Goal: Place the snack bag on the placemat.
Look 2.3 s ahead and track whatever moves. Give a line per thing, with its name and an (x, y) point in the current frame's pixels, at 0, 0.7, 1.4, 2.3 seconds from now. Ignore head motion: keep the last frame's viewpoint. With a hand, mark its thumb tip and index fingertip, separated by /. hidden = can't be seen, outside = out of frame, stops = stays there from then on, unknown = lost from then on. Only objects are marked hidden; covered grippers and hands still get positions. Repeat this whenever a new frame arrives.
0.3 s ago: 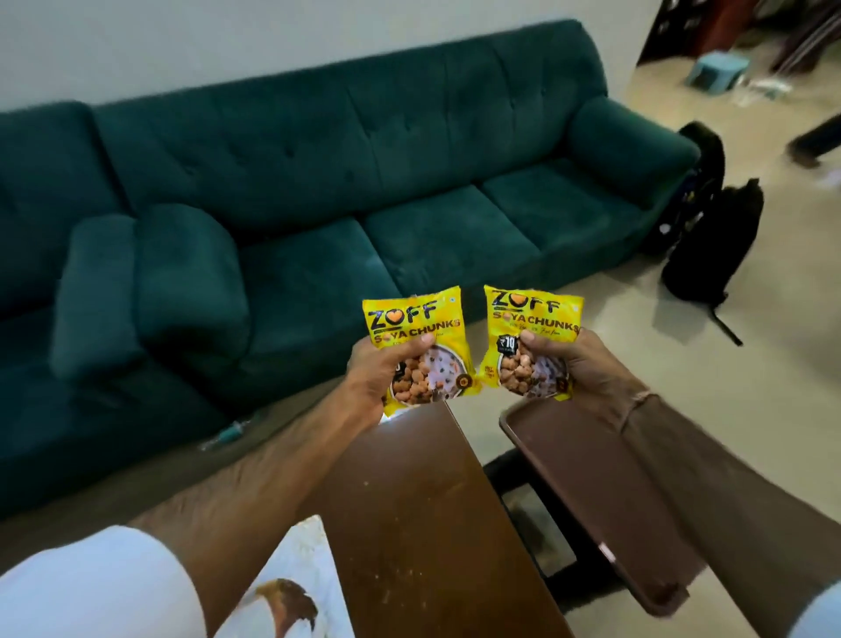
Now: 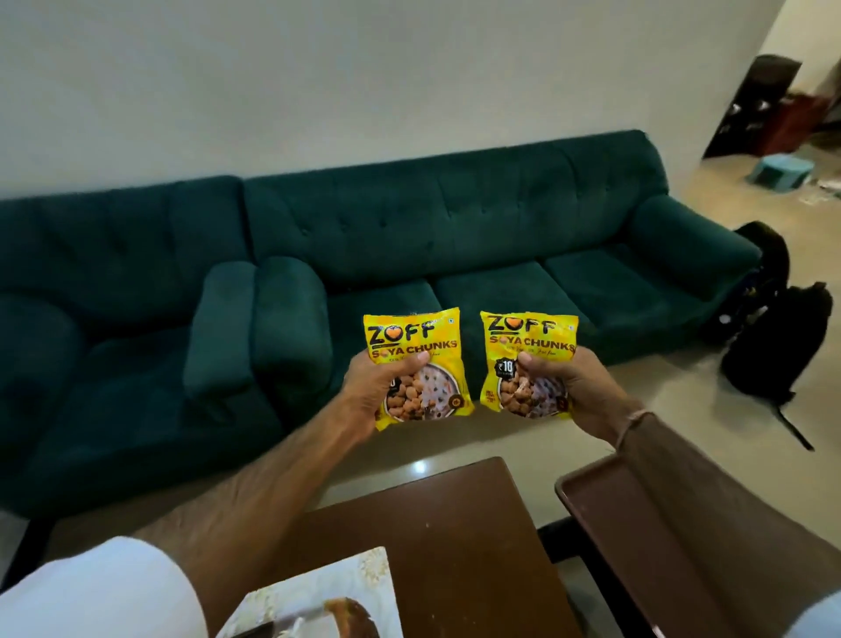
yellow Zoff soya chunks bag: (418, 367) (86, 585) outside outside
yellow Zoff soya chunks bag: (528, 364) (339, 511) outside outside
left hand: (430, 365)/(420, 357) (94, 582)/(108, 568) outside outside
right hand: (520, 364)/(515, 357) (327, 507)/(335, 502) outside/(336, 625) outside

